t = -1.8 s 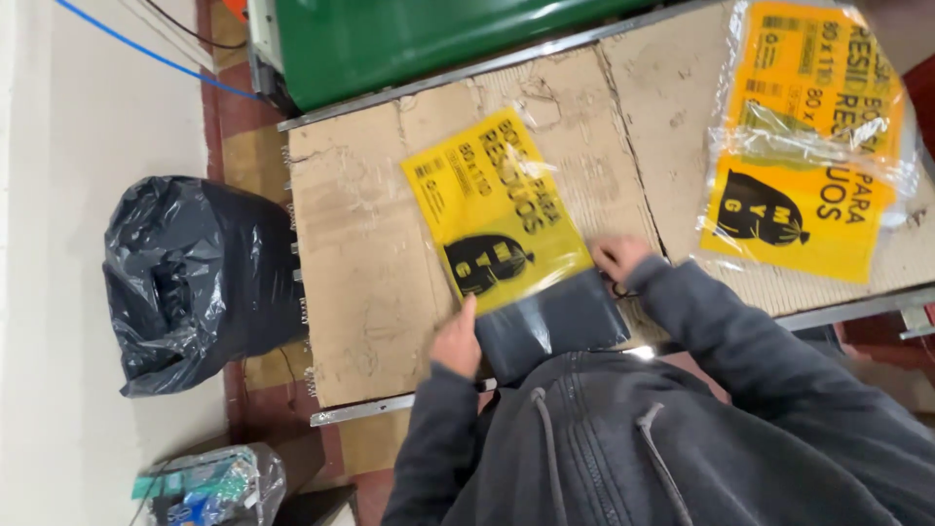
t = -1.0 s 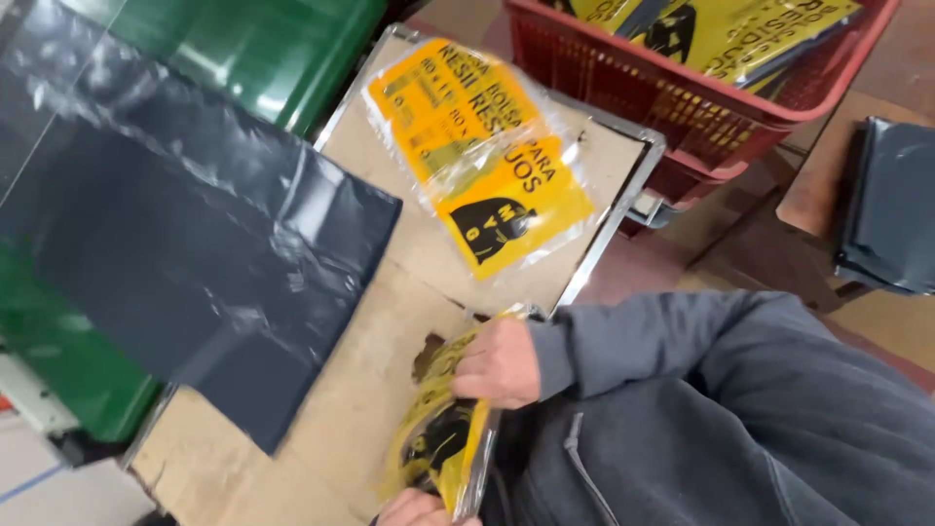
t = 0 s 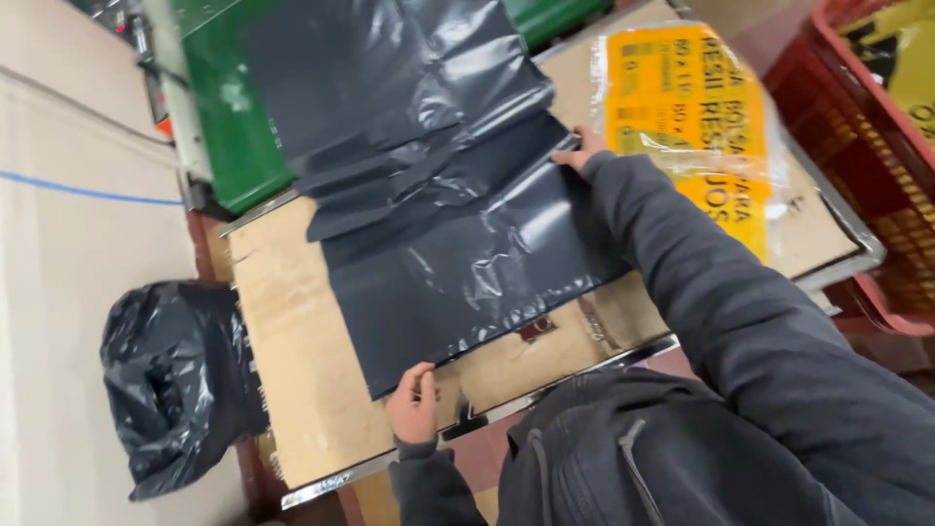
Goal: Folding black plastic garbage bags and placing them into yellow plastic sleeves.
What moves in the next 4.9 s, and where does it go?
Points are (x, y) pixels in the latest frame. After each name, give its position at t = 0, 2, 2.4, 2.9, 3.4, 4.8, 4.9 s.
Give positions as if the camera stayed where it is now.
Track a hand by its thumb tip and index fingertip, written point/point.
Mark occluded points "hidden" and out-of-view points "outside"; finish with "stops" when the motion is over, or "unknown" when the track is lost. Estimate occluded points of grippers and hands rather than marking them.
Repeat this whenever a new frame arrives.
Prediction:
black garbage bags: (431, 183) (493, 327) (447, 212) (455, 193) (439, 263) (430, 218) (435, 226)
right hand: (555, 156)/(576, 127) (766, 225)/(762, 233) (650, 133)/(646, 121) (644, 238)/(651, 236) (636, 290)/(654, 277) (500, 132)/(498, 121) (523, 152)/(517, 136)

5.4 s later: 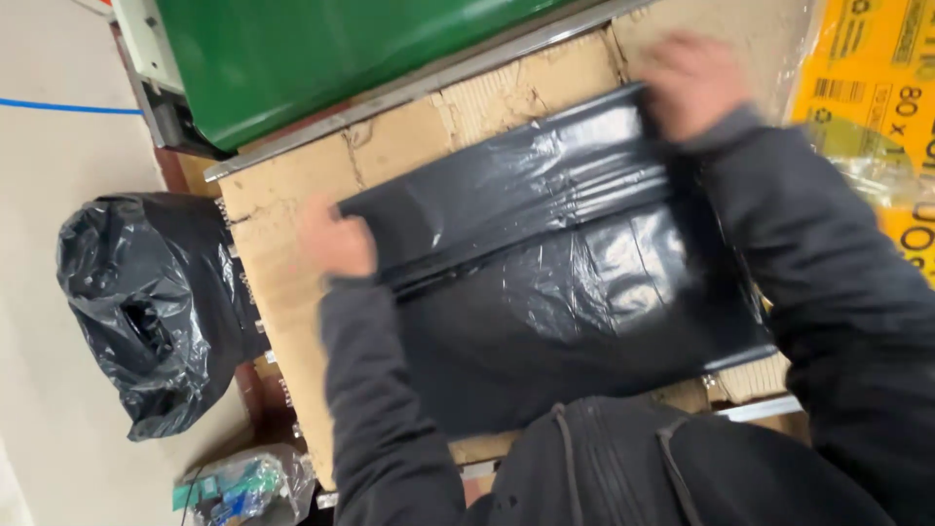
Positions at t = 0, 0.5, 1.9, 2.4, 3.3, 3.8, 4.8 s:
black garbage bags: (548, 263) (542, 268) (569, 280) (583, 298) (579, 277) (590, 286) (634, 375)
yellow printed plastic sleeve: (877, 124) (877, 124) (877, 124) (877, 124) (877, 124) (877, 124) (823, 164)
left hand: (346, 229)/(324, 203) (334, 214)/(325, 209) (421, 404)/(377, 383) (394, 412)/(388, 402) (497, 318)/(499, 312) (541, 238)/(512, 220) (827, 320)/(823, 311)
right hand: (653, 113)/(635, 87) (645, 96)/(660, 79) (687, 288)/(716, 250) (606, 346)/(615, 299) (626, 332)/(606, 326) (672, 285)/(713, 250) (668, 397)/(660, 379)

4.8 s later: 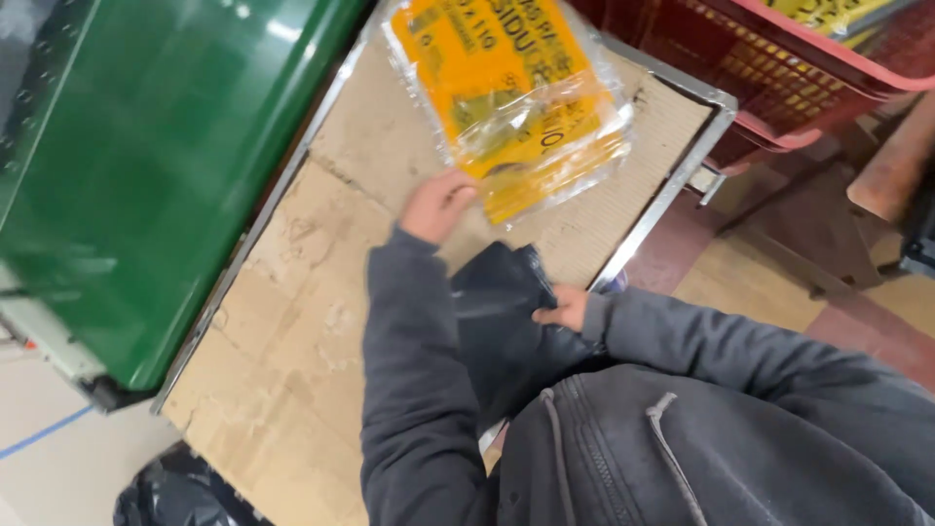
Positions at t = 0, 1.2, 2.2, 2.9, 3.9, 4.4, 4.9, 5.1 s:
black garbage bags: (504, 321) (491, 150) (448, 307) (433, 401) (421, 467) (544, 346) hidden hidden
yellow printed plastic sleeve: (519, 110) (315, 334) (292, 386) (322, 393) (403, 477) (543, 327) outside hidden
left hand: (473, 196)/(475, 193) (398, 360)/(389, 372) (386, 423)/(363, 424) (370, 450)/(375, 457) outside outside (479, 364)/(495, 367) (478, 347)/(490, 347)
right hand: (537, 319)/(528, 311) (530, 173)/(531, 141) (483, 290)/(478, 282) (404, 331)/(405, 325) (471, 424)/(475, 402) (643, 329)/(640, 312) outside (523, 119)/(519, 95)

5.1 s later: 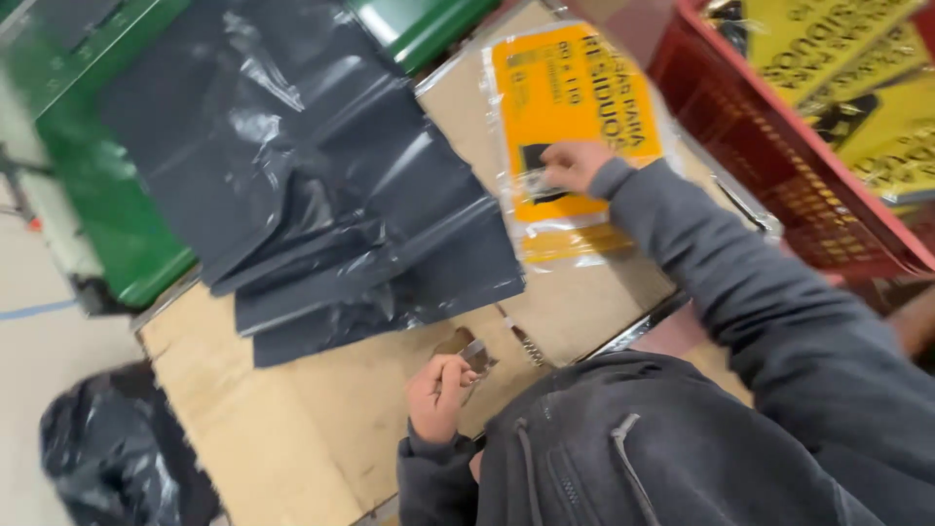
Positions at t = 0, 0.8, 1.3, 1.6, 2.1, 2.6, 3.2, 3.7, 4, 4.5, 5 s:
black garbage bags: (314, 183) (310, 265) (289, 359) (277, 465) (374, 404) (319, 244) (321, 284) (330, 322) (323, 296) (330, 264) (306, 273)
left hand: (453, 362)/(464, 366) (427, 372)/(437, 377) (391, 389)/(407, 373) (299, 506)/(332, 473) outside (206, 346)/(219, 337) (309, 451)/(309, 454) (262, 387)/(255, 394) (227, 376)/(222, 382) (323, 275)/(297, 257) (185, 342)/(251, 314)
right hand: (547, 177)/(549, 157) (470, 222)/(467, 215) (478, 288)/(465, 286) (570, 313)/(549, 291) (713, 333)/(691, 326) (493, 84)/(477, 97) (539, 276)/(532, 264) (458, 200)/(464, 189) (450, 173)/(454, 168) (401, 141)/(418, 125) (443, 159)/(441, 153)

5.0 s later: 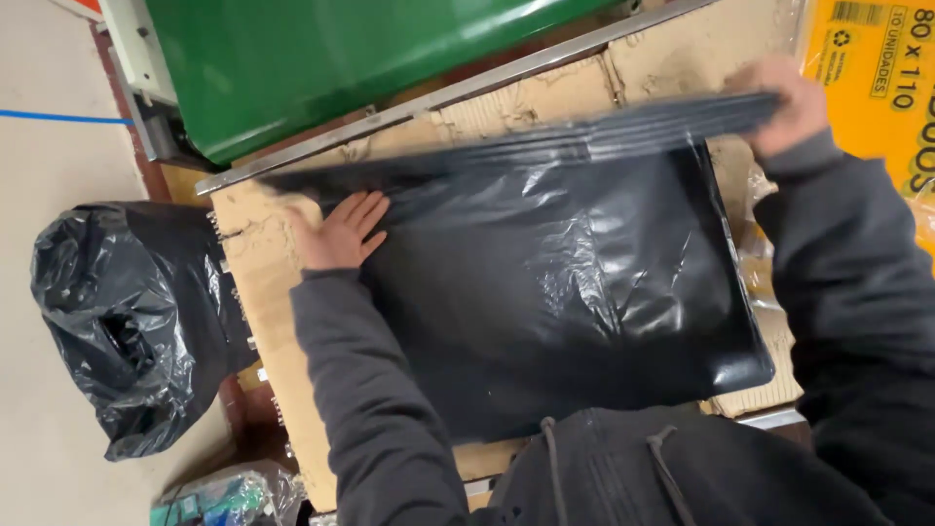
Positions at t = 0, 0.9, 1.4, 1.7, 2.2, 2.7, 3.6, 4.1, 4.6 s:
black garbage bags: (548, 263) (559, 291) (543, 302) (554, 315) (554, 291) (599, 339) (690, 342) (772, 421) (770, 397)
yellow printed plastic sleeve: (877, 95) (877, 95) (877, 95) (877, 95) (877, 95) (877, 95) (877, 95) (865, 118) (842, 92)
left hand: (287, 207)/(364, 191) (383, 220)/(373, 206) (389, 389)/(391, 372) (506, 354)/(488, 330) (479, 410)/(454, 355) (572, 385)/(565, 375) (658, 268)/(640, 260) (867, 301)/(882, 294) (877, 224)/(877, 218)
right hand: (723, 112)/(732, 107) (647, 150)/(638, 112) (717, 311)/(712, 297) (612, 363)/(623, 331) (696, 248)/(740, 205) (585, 411)/(573, 391) (760, 398)/(818, 362) (837, 450)/(827, 429) (829, 441)/(820, 432)

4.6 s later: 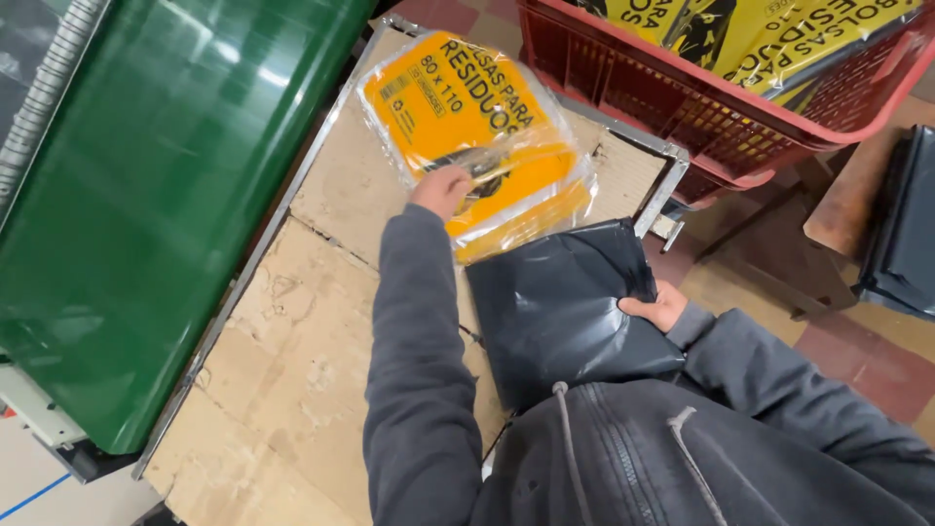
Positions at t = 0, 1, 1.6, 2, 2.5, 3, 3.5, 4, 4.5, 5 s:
black garbage bags: (567, 311) (411, 348) (386, 230) (520, 323) (459, 368) (432, 449) (436, 448) (423, 432) (490, 518) (735, 47)
yellow printed plastic sleeve: (467, 124) (396, 348) (312, 354) (315, 367) (299, 388) (307, 401) (323, 403) (431, 398) (482, 468) (717, 19)
left hand: (467, 185)/(467, 182) (384, 511)/(380, 490) (349, 472)/(343, 474) (381, 422)/(377, 437) (376, 472)/(355, 471) (337, 515)/(324, 516) (368, 518)/(336, 508) outside outside (446, 480)/(450, 476)
right hand: (621, 304)/(620, 304) (444, 303)/(443, 291) (432, 240)/(436, 218) (571, 308)/(566, 291) (503, 358)/(495, 344) (529, 458)/(531, 455) (379, 358)/(387, 361) (535, 394)/(542, 391) (518, 492)/(476, 461) (810, 58)/(815, 64)

